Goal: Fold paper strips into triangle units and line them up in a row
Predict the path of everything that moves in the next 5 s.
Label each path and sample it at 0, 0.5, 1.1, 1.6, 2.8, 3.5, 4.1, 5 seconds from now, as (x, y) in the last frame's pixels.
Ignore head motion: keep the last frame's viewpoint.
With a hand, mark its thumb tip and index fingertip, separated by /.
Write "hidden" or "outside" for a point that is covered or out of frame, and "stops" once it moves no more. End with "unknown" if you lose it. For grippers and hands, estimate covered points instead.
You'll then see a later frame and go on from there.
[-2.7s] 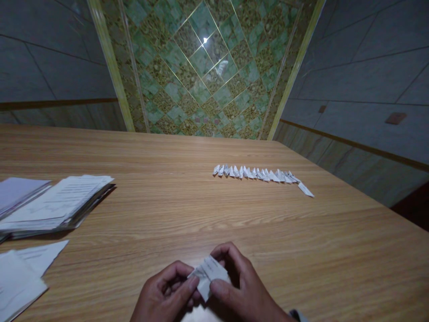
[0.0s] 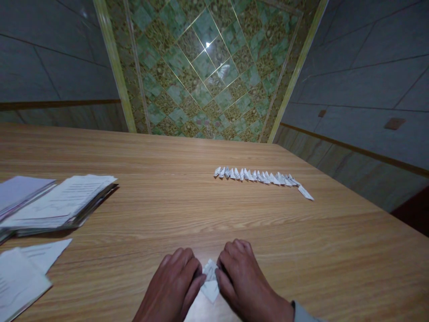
small folded white printed paper: (210, 281) (210, 280) (213, 278) (212, 279) (211, 283) (218, 266) (214, 277) (214, 273)
left hand: (201, 275)/(198, 284) (198, 272)/(194, 279) (210, 282)/(208, 284) (203, 293)/(212, 281) (203, 274)/(212, 275) (213, 268)/(211, 273) (202, 283)/(204, 292) (204, 276)/(202, 284)
right hand: (220, 270)/(219, 274) (216, 270)/(222, 271) (217, 271)/(224, 270) (228, 273)/(226, 268) (222, 274)/(223, 265) (225, 263)/(224, 270) (218, 282)/(222, 288) (224, 272)/(226, 277)

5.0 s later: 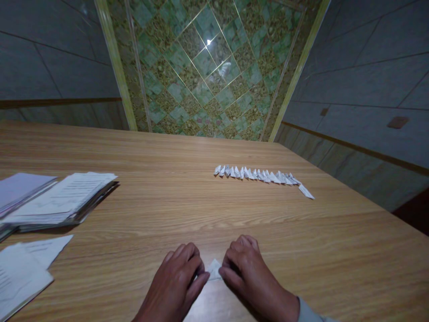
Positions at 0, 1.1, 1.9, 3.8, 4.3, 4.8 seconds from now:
left hand: (203, 272)/(202, 281) (209, 280)/(216, 276) (213, 273)/(208, 284) unknown
right hand: (223, 269)/(226, 274) (225, 269)/(226, 271) (212, 272)/(219, 279) (212, 283)/(208, 274) (214, 280)/(212, 269) (214, 284)/(210, 271)

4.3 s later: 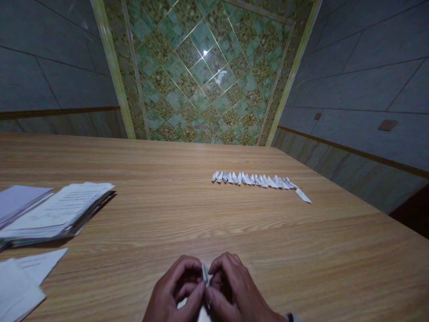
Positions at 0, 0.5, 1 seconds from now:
right hand: (212, 291)/(210, 279) (212, 295)/(208, 282) (211, 288)/(207, 271)

